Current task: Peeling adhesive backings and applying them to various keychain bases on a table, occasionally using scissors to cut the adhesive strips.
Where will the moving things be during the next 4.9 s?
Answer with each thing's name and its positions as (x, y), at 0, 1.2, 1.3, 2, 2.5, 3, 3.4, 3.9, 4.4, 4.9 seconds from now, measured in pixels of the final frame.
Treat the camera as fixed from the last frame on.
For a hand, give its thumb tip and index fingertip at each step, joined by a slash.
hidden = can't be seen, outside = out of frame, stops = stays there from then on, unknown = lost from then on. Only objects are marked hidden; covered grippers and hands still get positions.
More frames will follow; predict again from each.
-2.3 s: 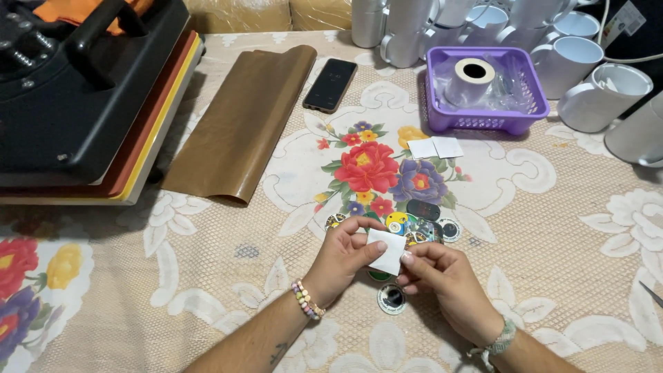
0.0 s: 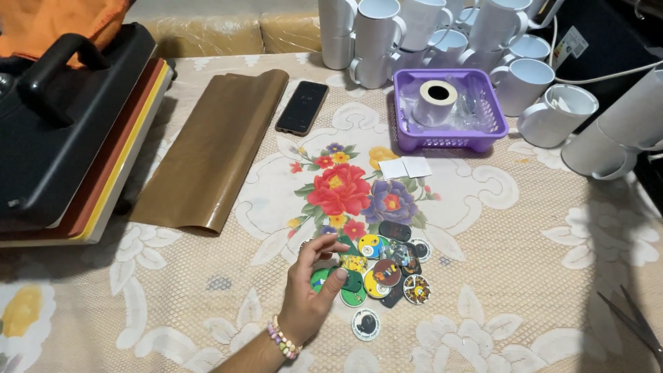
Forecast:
white folded paper square: (416, 167) (427, 166) (412, 180) (355, 256) (355, 276) (356, 281) (344, 279) (347, 278) (346, 279) (339, 285)
left hand: (344, 268)/(337, 235) (341, 269)/(335, 242) (342, 268)/(337, 243) (346, 266)/(344, 245) (345, 273)/(348, 259) (334, 273)/(351, 255) (362, 299)/(354, 254) (352, 274)/(362, 258) (357, 282)/(355, 249) (355, 287)/(342, 234)
right hand: (633, 88)/(618, 97) (430, 166)/(431, 157) (426, 184)/(419, 172) (383, 273)/(373, 254) (382, 285)/(378, 277) (386, 299)/(379, 289) (367, 307)/(364, 292) (379, 293)/(367, 285) (377, 285)/(367, 273) (352, 293)/(350, 264)

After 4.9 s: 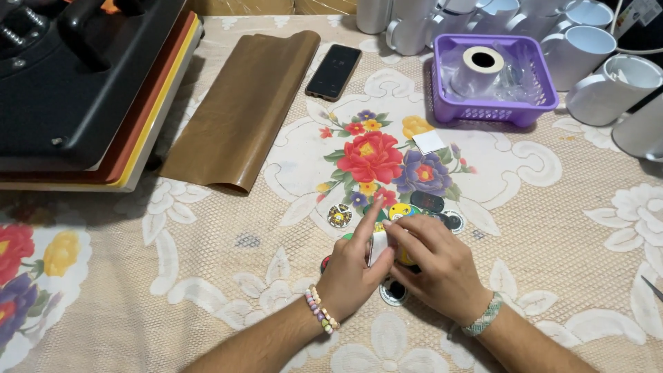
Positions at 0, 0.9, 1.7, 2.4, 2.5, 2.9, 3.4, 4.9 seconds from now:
white folded paper square: (378, 245) (416, 192) (514, 160) hidden hidden hidden hidden hidden
white folded paper square: (429, 142) (429, 142) (429, 142) (429, 142) (429, 142) (427, 144) (432, 148) (390, 235)
left hand: (390, 250)/(380, 197) (340, 201)/(359, 198) (330, 198)/(348, 197) (339, 206)/(352, 198) (339, 205)/(354, 199) (345, 206)/(355, 200) (357, 212)/(361, 208) (376, 225)/(378, 219)
right hand: (388, 255)/(389, 226) (437, 200)/(421, 182) (541, 163)/(534, 156) unknown

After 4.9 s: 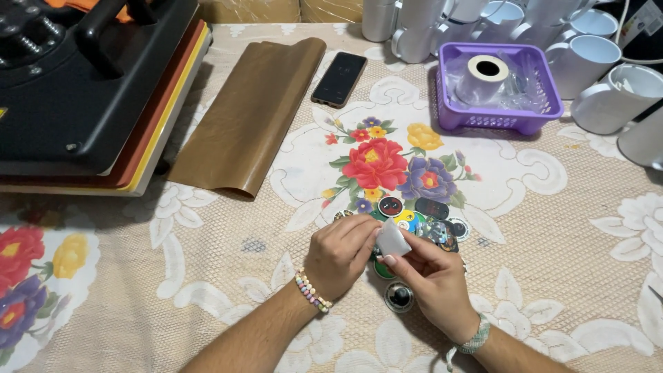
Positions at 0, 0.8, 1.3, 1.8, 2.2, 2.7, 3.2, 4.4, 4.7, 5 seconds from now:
white folded paper square: (392, 239) (394, 235) (395, 233) (391, 239) (396, 229) (394, 239) (424, 209) outside hidden hidden
left hand: (377, 230)/(380, 223) (379, 229)/(383, 222) (376, 231)/(378, 226) (379, 233)/(380, 224) (373, 229)/(375, 230) (382, 233)/(384, 236) (366, 220)/(371, 210) (360, 222)/(369, 212) stops
right hand: (389, 262)/(394, 226) (389, 260)/(401, 225) (391, 254)/(399, 223) (388, 255)/(391, 226) (401, 244)/(399, 215) (392, 260)/(391, 214) (443, 222)/(425, 196) outside outside (538, 57)/(532, 49)

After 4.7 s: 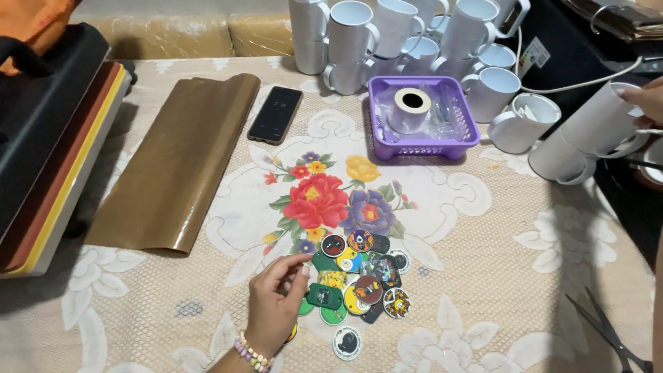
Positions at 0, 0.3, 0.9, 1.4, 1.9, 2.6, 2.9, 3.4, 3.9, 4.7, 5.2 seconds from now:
round white tag with black design: (347, 343) (347, 343) (347, 343) (347, 343) (347, 343) (347, 343) (347, 343) (347, 343) (353, 348) (340, 333) (337, 325)
bunch of metal key rings: hidden hidden hidden (398, 140) (422, 257) (422, 265) stops
single key ring with plastic connector: hidden hidden hidden hidden hidden (362, 304) (348, 324) (341, 331) (377, 283) (365, 317) (357, 318)
left hand: (305, 272)/(311, 257) (307, 274)/(315, 261) (305, 276)/(314, 263) (307, 276)/(315, 264) (306, 276)/(316, 265) (345, 304)/(348, 292) (345, 336)/(342, 332) (347, 344)/(340, 341) (358, 365)/(359, 330) (348, 337)/(348, 330) (342, 331)/(348, 323)
right hand: (620, 67)/(623, 77) (456, 93)/(450, 85) (395, 131)/(390, 140) (395, 148)/(395, 144) (430, 268)/(427, 247) (372, 306)/(366, 298) (356, 329)/(360, 323) (348, 340)/(341, 330) (387, 281)/(378, 279) (358, 333)/(349, 324) (359, 340)/(363, 302)

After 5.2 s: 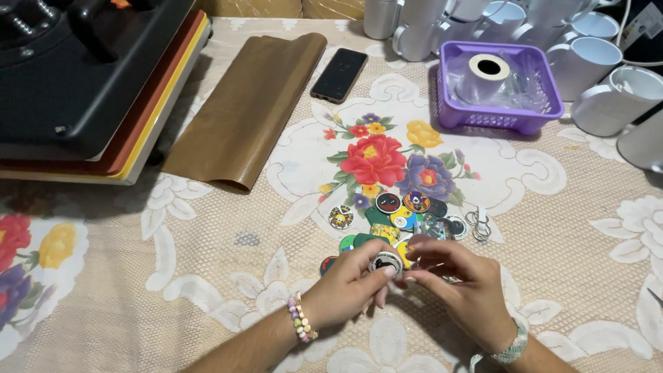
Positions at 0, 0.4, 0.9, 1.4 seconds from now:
right hand: (409, 280)/(417, 244) (408, 269)/(402, 258) (411, 262)/(406, 260) (414, 261)/(412, 253)

